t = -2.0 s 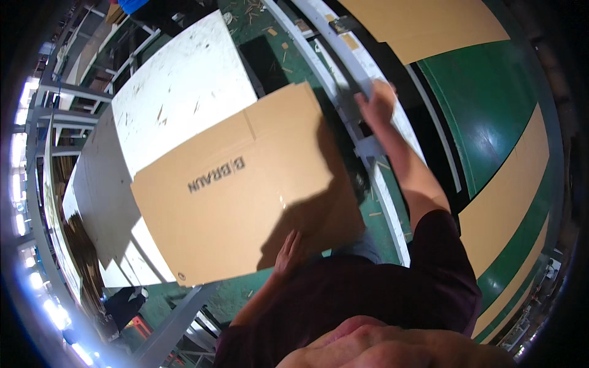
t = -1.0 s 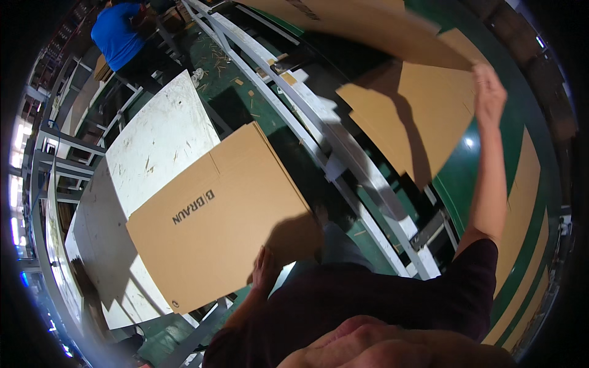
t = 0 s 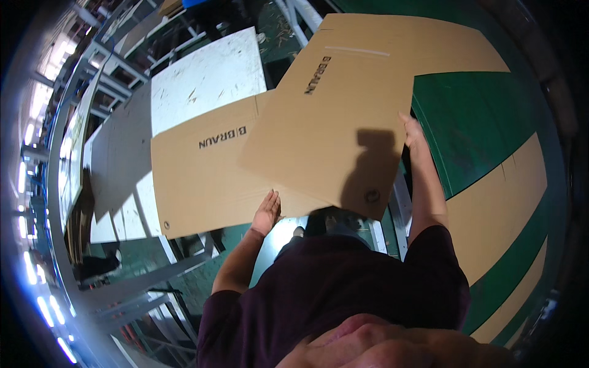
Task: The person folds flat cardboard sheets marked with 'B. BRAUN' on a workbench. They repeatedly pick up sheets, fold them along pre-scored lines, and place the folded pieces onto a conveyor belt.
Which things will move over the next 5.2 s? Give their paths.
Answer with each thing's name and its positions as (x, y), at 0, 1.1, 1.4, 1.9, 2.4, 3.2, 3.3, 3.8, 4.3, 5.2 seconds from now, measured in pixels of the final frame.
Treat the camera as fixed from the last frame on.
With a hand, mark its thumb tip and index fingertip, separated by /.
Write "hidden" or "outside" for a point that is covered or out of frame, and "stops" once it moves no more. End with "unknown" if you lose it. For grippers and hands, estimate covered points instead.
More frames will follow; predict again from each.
B. Braun cardboard sheet: (336, 124) (225, 181) (243, 167) (233, 165) (233, 164) (237, 166) (238, 166) (247, 163) stops
B. Braun cardboard sheet: (515, 296) (515, 296) (515, 296) (515, 296) (515, 296) (515, 296) (515, 296) (515, 296) (478, 208) (436, 130)
left hand: (282, 217)/(278, 197) (278, 230)/(277, 217) (282, 223)/(282, 209) (280, 225)/(276, 203) (286, 229)/(284, 208) (285, 227)/(281, 207) (284, 228)/(281, 207) (273, 221)/(271, 204) (266, 218)/(267, 201) (276, 222)/(274, 201)
right hand: (398, 111)/(391, 112) (336, 158)/(340, 148) (376, 152)/(377, 146) (283, 187)/(284, 170) (315, 138)/(322, 130) (320, 155)/(329, 153) (320, 158)/(328, 155) (400, 184)/(407, 177) (441, 285)/(450, 284) (477, 161)/(496, 167)

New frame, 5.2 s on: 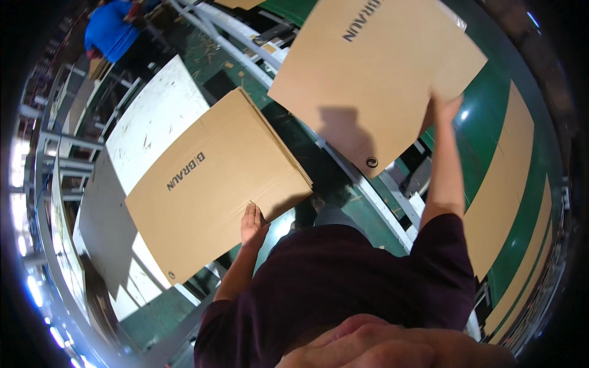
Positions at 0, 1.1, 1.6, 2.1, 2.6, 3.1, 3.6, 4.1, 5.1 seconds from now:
B. Braun cardboard sheet: (377, 74) (218, 190) (218, 191) (204, 197) (204, 195) (218, 179) (218, 179) (218, 179) hidden
B. Braun cardboard sheet: (525, 262) (525, 262) (525, 262) (525, 262) (525, 262) (445, 114) (404, 56) (371, 73) (185, 223)
left hand: (268, 226)/(257, 208) (274, 232)/(271, 223) (269, 229)/(265, 218) (272, 226)/(264, 215) (271, 225)/(265, 211) (263, 232)/(258, 219) (259, 230)/(254, 216) (264, 230)/(259, 216) (273, 219)/(268, 208)
right hand: (432, 86)/(453, 83) (245, 241)/(241, 241) (339, 133)/(342, 122) (254, 191)/(257, 179) (270, 181)/(265, 171) (443, 188)/(453, 184) (433, 129)/(437, 117) (413, 103)/(428, 108) (269, 221)/(263, 216)

